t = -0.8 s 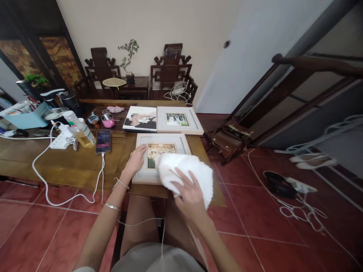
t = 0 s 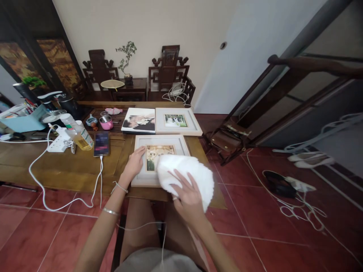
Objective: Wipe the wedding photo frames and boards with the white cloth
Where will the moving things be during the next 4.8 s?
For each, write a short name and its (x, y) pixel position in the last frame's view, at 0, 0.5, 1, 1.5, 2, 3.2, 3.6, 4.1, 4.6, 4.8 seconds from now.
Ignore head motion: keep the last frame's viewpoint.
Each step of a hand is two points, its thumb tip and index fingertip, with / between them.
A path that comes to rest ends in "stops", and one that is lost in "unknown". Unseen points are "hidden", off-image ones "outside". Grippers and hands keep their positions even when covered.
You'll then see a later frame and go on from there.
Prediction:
white cloth: (185, 178) (182, 138) (181, 174) (159, 161) (197, 172) (193, 183) (193, 183) (193, 183) (176, 174) (179, 176)
light wooden frame with golden-toned wedding photo: (161, 159) (162, 159) (161, 158) (162, 160) (159, 160) (180, 111) (178, 114) stops
left hand: (139, 158)/(148, 149) (139, 158)/(149, 149) (139, 156)/(144, 145) (135, 152)/(134, 145) (143, 163)/(141, 161) (157, 111)/(157, 116) (163, 111)/(161, 110) (180, 158)/(181, 152) (171, 189)/(177, 174) (166, 192)/(177, 175)
right hand: (179, 196)/(167, 187) (175, 145)/(171, 140) (182, 193)/(167, 189) (155, 177)/(143, 173) (200, 191)/(187, 187) (204, 121)/(202, 120) unknown

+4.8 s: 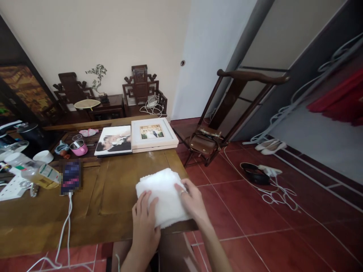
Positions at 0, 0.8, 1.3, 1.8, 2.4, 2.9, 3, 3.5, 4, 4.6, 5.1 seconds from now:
white cloth: (163, 197) (170, 200) (171, 205) (172, 198) (162, 183) (162, 180) (162, 180) (164, 182) (161, 177) (157, 176) (155, 171)
left hand: (150, 223)/(158, 199) (149, 225)/(157, 201) (149, 231)/(159, 204) (167, 216)/(159, 182) (145, 185)/(141, 176) (143, 182)/(137, 180) (143, 182)/(138, 180) (142, 193)/(143, 190) (147, 174)/(152, 174) (143, 166)/(138, 167) (139, 156)/(127, 155)
right hand: (177, 183)/(179, 187) (185, 186)/(190, 170) (187, 202)/(193, 183) (175, 207)/(176, 208) (163, 181)/(166, 174) (164, 181)/(167, 174) (163, 181)/(167, 174) (170, 172)/(169, 170) (168, 164)/(168, 163) (160, 175)/(161, 166) (161, 169)/(163, 165)

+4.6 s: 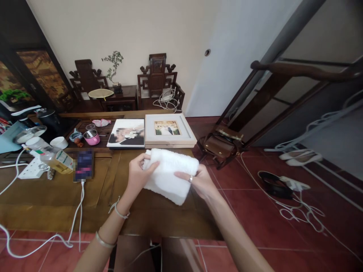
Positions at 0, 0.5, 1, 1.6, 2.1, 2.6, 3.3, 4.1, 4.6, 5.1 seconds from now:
white cloth: (170, 175) (168, 169) (218, 158) (192, 181) (193, 181) (197, 179) (195, 180) (178, 161) (180, 189) (175, 171)
white photo board with close-up of bride and groom: (127, 132) (127, 132) (127, 133) (122, 131) (102, 167) (138, 186) (150, 175) stops
left hand: (157, 163)/(152, 163) (155, 152)/(141, 150) (121, 139)/(114, 137) (112, 135)/(108, 135) (63, 151)/(64, 152) (113, 162)/(114, 165) (135, 165)/(126, 158) (134, 178)/(138, 167) stops
right hand: (175, 175)/(177, 165) (177, 168)/(179, 164) (212, 175)/(212, 164) (197, 199)/(180, 196) (196, 199)/(181, 198) (199, 195)/(190, 180) (197, 197)/(182, 190) (175, 173)/(168, 174) (180, 210)/(173, 214) (170, 184)/(164, 185)

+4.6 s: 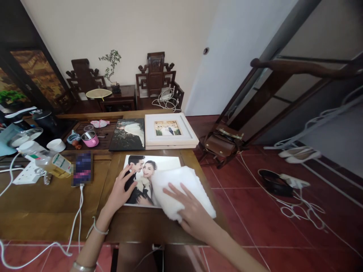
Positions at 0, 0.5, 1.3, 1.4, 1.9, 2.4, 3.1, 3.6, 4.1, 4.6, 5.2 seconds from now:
white cloth: (183, 193) (177, 173) (174, 163) (178, 177) (177, 172) (180, 197) (173, 164) (178, 178) (170, 192) (169, 158) (183, 187)
right hand: (183, 215)/(177, 219) (172, 187)/(166, 188) (170, 173)/(163, 171) (176, 194)/(169, 196) (175, 187)/(168, 189) (181, 219)/(174, 224) (170, 179)/(162, 177) (179, 195)/(170, 195) (171, 215)/(162, 218) (163, 169)/(157, 166) (185, 207)/(177, 209)

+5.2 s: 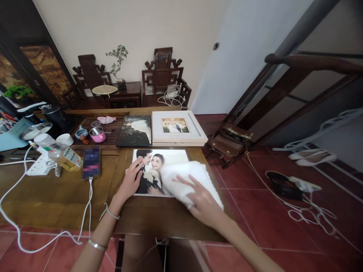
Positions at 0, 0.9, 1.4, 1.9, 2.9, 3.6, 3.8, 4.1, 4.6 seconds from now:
white cloth: (191, 184) (185, 190) (186, 165) (185, 173) (170, 156) (176, 183) (170, 167) (159, 188) (180, 169)
left hand: (142, 171)/(146, 161) (142, 171)/(147, 161) (142, 170)/(146, 161) (142, 171)/(147, 162) (142, 171)/(145, 160) (141, 170)/(146, 160) (141, 169)/(144, 159) (131, 165)/(138, 157) (147, 175)/(150, 167)
right hand: (192, 203)/(184, 205) (188, 211)/(180, 214) (183, 177)/(176, 177) (183, 188)/(178, 190) (163, 165)/(155, 163) (172, 199)/(163, 199) (160, 177)/(153, 174) (156, 211)/(147, 211) (171, 176)/(167, 180)

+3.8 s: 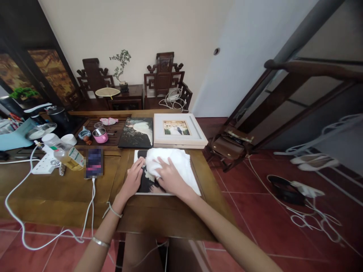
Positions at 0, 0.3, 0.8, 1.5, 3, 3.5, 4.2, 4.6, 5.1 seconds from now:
white cloth: (171, 168) (160, 188) (182, 170) (184, 159) (189, 179) (187, 176) (183, 160) (192, 203) (182, 169)
left hand: (142, 169)/(146, 160) (134, 165)/(140, 157) (148, 175)/(152, 167) (147, 174)/(150, 166) (145, 172)/(148, 163) stops
right hand: (161, 177)/(155, 174) (157, 210)/(148, 210) (172, 176)/(168, 180) (174, 162)/(173, 166) (196, 199)/(190, 204) (191, 195)/(178, 197) (184, 174)/(171, 170) (201, 230)/(188, 233) (182, 187)/(170, 186)

